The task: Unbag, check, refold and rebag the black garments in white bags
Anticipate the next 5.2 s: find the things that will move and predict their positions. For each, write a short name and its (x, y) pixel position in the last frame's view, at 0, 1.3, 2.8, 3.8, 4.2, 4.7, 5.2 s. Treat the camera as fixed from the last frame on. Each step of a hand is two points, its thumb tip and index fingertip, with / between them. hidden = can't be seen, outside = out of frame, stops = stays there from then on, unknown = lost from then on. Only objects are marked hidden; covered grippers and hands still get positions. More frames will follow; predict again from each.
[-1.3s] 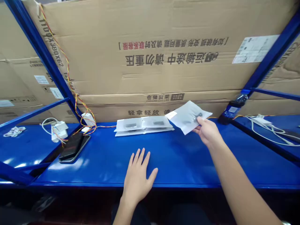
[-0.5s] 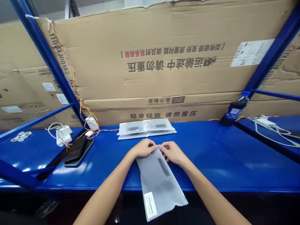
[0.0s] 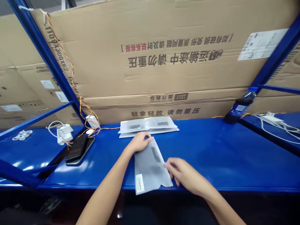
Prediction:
white translucent zip bag: (151, 167) (148, 165) (111, 154) stops
black garment: hidden (164, 146) (176, 154) (173, 162) (176, 164) (172, 163) (172, 165)
left hand: (153, 138)/(152, 142) (139, 136)/(141, 136) (169, 158)/(166, 146) (150, 182)/(154, 185) (160, 155)/(161, 154) (160, 135)/(156, 139) (158, 136)/(155, 138)
right hand: (161, 162)/(169, 173) (170, 145)/(174, 157) (180, 156)/(181, 143) (220, 177)/(217, 179) (200, 156)/(194, 151) (188, 127)/(187, 131) (184, 133)/(186, 136)

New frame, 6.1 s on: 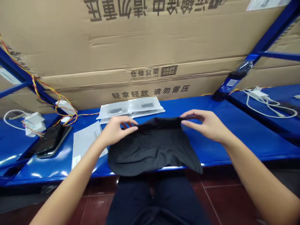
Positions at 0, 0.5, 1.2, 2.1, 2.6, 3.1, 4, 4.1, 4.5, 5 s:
white translucent zip bag: (86, 143) (86, 143) (86, 143) (86, 143) (86, 143) (86, 143) (104, 150) (116, 150) (126, 146) (136, 140)
black garment: (154, 147) (155, 151) (157, 142) (156, 142) (157, 143) (149, 142) (160, 168) (178, 155) (193, 152) (203, 153)
left hand: (138, 128)/(138, 127) (138, 176)/(138, 165) (129, 133)/(131, 132) (154, 166)/(160, 160) (142, 159)/(147, 153) (126, 155)/(131, 154) (107, 163)/(113, 142) (113, 167)/(125, 146) (122, 161)/(131, 158) (130, 156)/(143, 145)
right hand: (181, 122)/(181, 119) (193, 177)/(184, 156) (184, 133)/(183, 132) (175, 131)/(177, 124) (178, 138)/(184, 142) (137, 152)/(134, 151) (169, 169)/(157, 152) (179, 159)/(174, 144) (197, 148)/(188, 141) (197, 149)/(197, 139)

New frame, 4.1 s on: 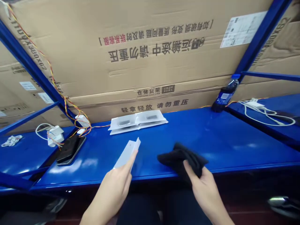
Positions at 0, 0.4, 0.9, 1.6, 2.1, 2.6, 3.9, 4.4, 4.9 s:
white translucent zip bag: (128, 154) (136, 152) (145, 147) (152, 147) (151, 153) (158, 160) (181, 115) stops
black garment: (183, 161) (196, 158) (205, 157) hidden hidden (167, 165) hidden hidden hidden
white translucent zip bag: (150, 117) (150, 117) (150, 117) (150, 117) (150, 117) (150, 117) (150, 117) (148, 116) (165, 166)
left hand: (126, 170)/(135, 151) (132, 166)/(140, 164) (139, 161)/(151, 151) (153, 165)/(172, 148) (148, 173)/(154, 161) (146, 183)/(152, 182) (140, 158)/(143, 158) (139, 158)/(143, 159) (132, 143)/(136, 142)
right hand: (184, 164)/(179, 151) (199, 153)/(191, 148) (198, 153)/(199, 145) (158, 151)/(151, 151) (156, 156)/(142, 154) (161, 191)/(148, 184) (181, 118)/(175, 111) (156, 115)/(157, 119) (158, 134)/(162, 140)

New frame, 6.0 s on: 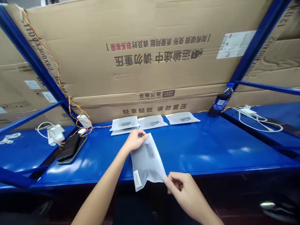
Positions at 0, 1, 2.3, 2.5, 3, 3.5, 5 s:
white translucent zip bag: (148, 162) (134, 164) (110, 153) stops
black garment: hidden (159, 151) (173, 153) (167, 153) (165, 150) (169, 150) (167, 159)
left hand: (149, 135)/(146, 140) (131, 137)/(132, 140) (158, 155)/(159, 149) (154, 155)/(155, 150) (144, 149)/(141, 148) (144, 163)/(146, 165) (155, 132)/(152, 133)
right hand: (164, 174)/(171, 191) (162, 147)/(167, 145) (186, 149)/(191, 138) (173, 153)/(174, 145) (191, 140)/(192, 139) (207, 155)/(204, 149) (177, 129)/(178, 130)

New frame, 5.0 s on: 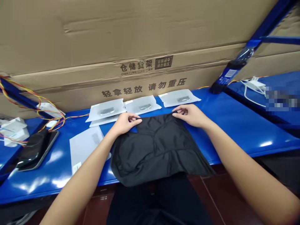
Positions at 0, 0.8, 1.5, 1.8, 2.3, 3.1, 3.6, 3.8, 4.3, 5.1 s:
white translucent zip bag: (86, 149) (86, 149) (86, 149) (86, 149) (86, 149) (86, 149) (86, 149) (86, 149) (82, 156) (132, 150)
black garment: (158, 150) (159, 154) (157, 143) (161, 142) (169, 148) (156, 153) (147, 155) (145, 151) (148, 159) (230, 167)
left hand: (143, 121)/(141, 121) (145, 172)/(143, 160) (124, 138)/(123, 134) (132, 142)/(138, 135) (157, 178)/(160, 165) (135, 169)/(139, 163) (133, 167)/(138, 166) (124, 165)/(131, 163) (99, 148)/(103, 142) (122, 169)/(143, 150)
right hand: (171, 114)/(172, 114) (197, 162)/(190, 149) (194, 133)/(190, 128) (183, 132)/(185, 132) (201, 127)/(201, 122) (172, 149)/(184, 153) (152, 155)/(150, 150) (136, 168)/(134, 161) (144, 177)/(139, 151) (209, 164)/(216, 148)

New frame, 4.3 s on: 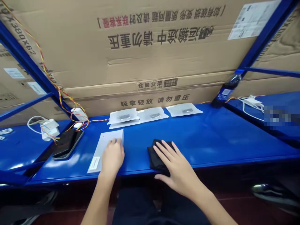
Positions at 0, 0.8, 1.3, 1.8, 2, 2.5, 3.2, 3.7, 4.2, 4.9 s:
white translucent zip bag: (105, 149) (151, 143) (168, 145) (159, 147) (164, 156) (162, 154) (153, 155) (179, 105) (182, 105) (182, 105)
black garment: (160, 155) (228, 158) (173, 168) (174, 164) (174, 162) (175, 159) hidden hidden hidden hidden
white translucent zip bag: (152, 114) (152, 114) (152, 114) (152, 114) (152, 114) (152, 114) (152, 114) (152, 114) (152, 114) (167, 158)
left hand: (119, 145)/(121, 141) (140, 159)/(157, 145) (155, 167)/(175, 144) (150, 165)/(172, 149) (151, 181)/(154, 170) (149, 181)/(157, 178) (139, 169)/(146, 168) (138, 156)/(142, 153) (139, 155)/(141, 152) (134, 138)/(135, 136)
right hand: (156, 172)/(153, 146) (210, 154)/(217, 146) (176, 165)/(164, 158) (158, 160)/(152, 156) (168, 166)/(152, 159) (174, 188)/(159, 181) (173, 158)/(156, 146) (185, 110)/(175, 102) (163, 114)/(162, 119) (166, 130)/(172, 134)

